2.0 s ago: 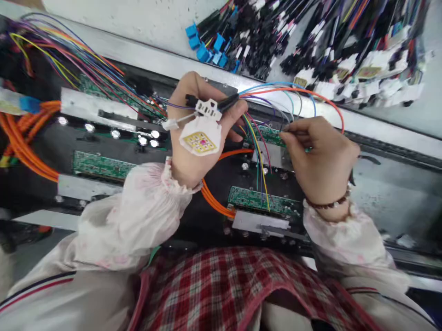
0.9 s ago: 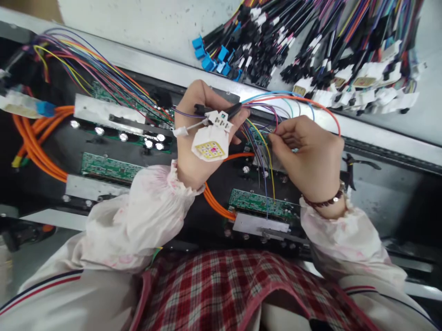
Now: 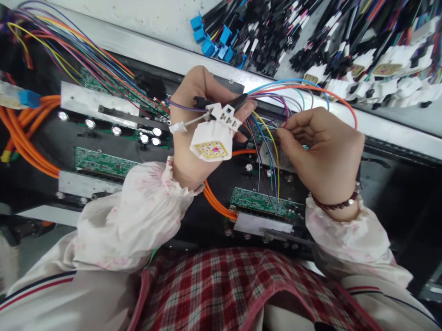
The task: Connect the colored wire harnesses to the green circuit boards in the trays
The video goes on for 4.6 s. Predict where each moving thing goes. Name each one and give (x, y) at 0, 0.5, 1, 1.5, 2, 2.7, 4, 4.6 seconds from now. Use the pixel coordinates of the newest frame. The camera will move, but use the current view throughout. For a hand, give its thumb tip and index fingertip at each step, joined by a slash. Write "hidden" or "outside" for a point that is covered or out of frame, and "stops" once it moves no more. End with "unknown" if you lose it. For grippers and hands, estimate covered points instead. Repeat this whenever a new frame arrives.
left hand: (273, 107)/(231, 109) (275, 115)/(236, 112) (278, 109)/(236, 107) (278, 110)/(239, 106) (272, 101)/(239, 107) (277, 111)/(234, 110) (273, 105)/(239, 106) (282, 112)/(242, 109)
right hand: (279, 132)/(282, 134) (281, 131)/(280, 133) (289, 155)/(288, 160) (331, 141)/(329, 139) (331, 141)/(330, 143) (281, 134)/(279, 134) (331, 146)/(328, 146) (331, 145)/(325, 144)

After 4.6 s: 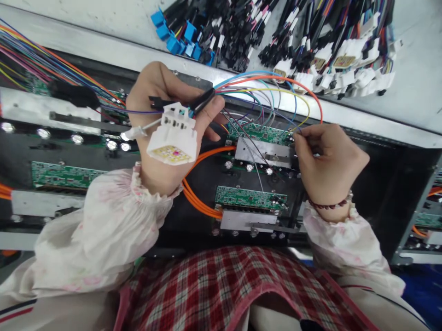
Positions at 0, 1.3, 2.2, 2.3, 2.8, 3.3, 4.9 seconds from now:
wire harness with white connectors: (206, 99) (209, 99) (217, 107) (215, 106) (218, 111) (202, 111) hidden
left hand: (239, 108)/(201, 107) (233, 110)/(197, 102) (224, 107)/(194, 113) (225, 107)/(193, 114) (215, 105)/(195, 117) (192, 164)/(209, 147) unknown
right hand: (300, 136)/(295, 136) (283, 131)/(285, 131) (252, 129)/(253, 131) (252, 130)/(252, 132) (244, 117)/(250, 93) (221, 103)/(212, 81) unknown

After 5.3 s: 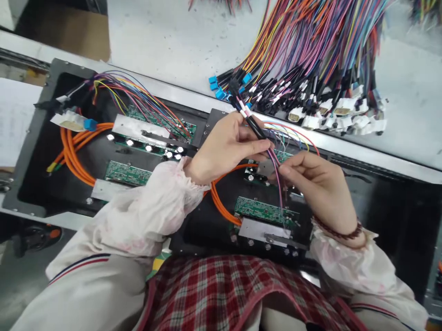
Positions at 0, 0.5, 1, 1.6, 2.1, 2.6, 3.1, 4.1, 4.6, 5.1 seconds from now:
wire harness with black connectors: (259, 133) (256, 130) (248, 125) (238, 121) (239, 123) (239, 123) (239, 124) (235, 125) (233, 129) (232, 130)
left hand: (268, 145)/(264, 129) (272, 145)/(261, 127) (270, 136)/(254, 126) (262, 126)/(241, 125) (262, 121)/(245, 123) (261, 124)/(241, 121) (254, 124)/(246, 127) (251, 123)/(242, 126) (251, 128)/(238, 124) (250, 128)/(237, 123)
right hand: (278, 169)/(280, 174) (282, 167)/(282, 175) (285, 162)/(287, 166) (279, 151)/(276, 151) (278, 153)/(278, 151) (282, 151)/(276, 150) (278, 150)/(275, 153) (293, 162)/(289, 161) (289, 158)/(287, 154) (284, 161)/(287, 156)

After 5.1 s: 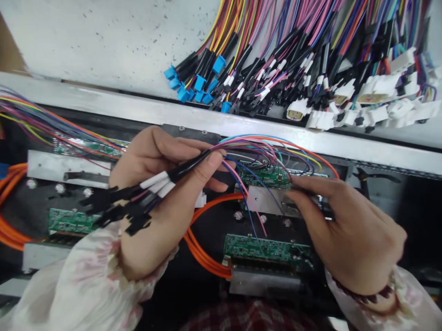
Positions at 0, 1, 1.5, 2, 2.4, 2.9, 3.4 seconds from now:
wire harness with black connectors: (197, 163) (204, 157) (203, 166) (210, 156) (200, 161) (199, 162) (196, 166)
left hand: (224, 160)/(194, 162) (233, 154)/(206, 161) (232, 160)/(202, 162) (230, 159)/(207, 162) (225, 161)/(201, 166) (225, 163)/(198, 161) (229, 160)/(211, 160)
right hand: (287, 195)/(290, 186) (278, 181)/(273, 177) (258, 197)/(257, 182) (306, 201)/(302, 194) (291, 187)/(290, 184) (291, 188)/(290, 185) (313, 217)/(310, 215)

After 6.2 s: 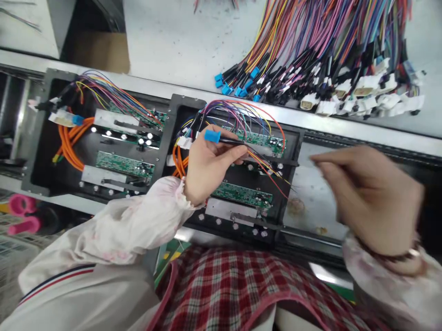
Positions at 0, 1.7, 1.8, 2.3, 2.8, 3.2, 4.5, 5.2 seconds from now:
wire harness with blue connector: (242, 145) (198, 108) (197, 103) (197, 106) (197, 105) (191, 102) (205, 109) (217, 104)
left hand: (254, 149)/(234, 142) (203, 111)/(187, 107) (203, 110)/(190, 107) (207, 110)/(184, 110) (208, 109)/(186, 107) (201, 109)/(177, 106) (210, 110)/(195, 107) (204, 129)/(201, 119)
right hand: (299, 165)/(292, 159) (291, 154)/(293, 152) (289, 155)/(291, 152) (287, 158)/(288, 154) (286, 152)/(295, 146) (235, 130)/(232, 132) (303, 154)/(301, 153) (296, 153)/(298, 149)

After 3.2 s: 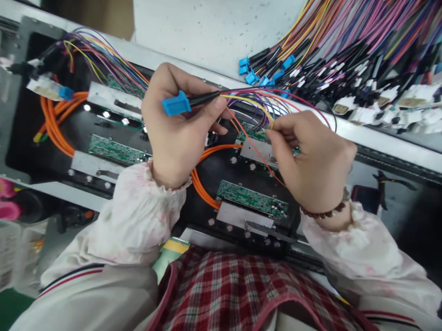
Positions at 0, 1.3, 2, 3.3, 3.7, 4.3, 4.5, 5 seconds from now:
wire harness with blue connector: (224, 95) (234, 104) (245, 99) hidden hidden hidden hidden hidden
black tray with green circuit boards: hidden outside outside (379, 225) (331, 212) (276, 200) (261, 197) (261, 197)
left hand: (242, 106)/(212, 99) (245, 108)/(226, 101) (226, 127)/(220, 114) unknown
right hand: (267, 134)/(262, 136) (334, 168)/(330, 166) (323, 165)/(324, 161) (320, 265)/(328, 209) (281, 262)/(293, 198) unknown

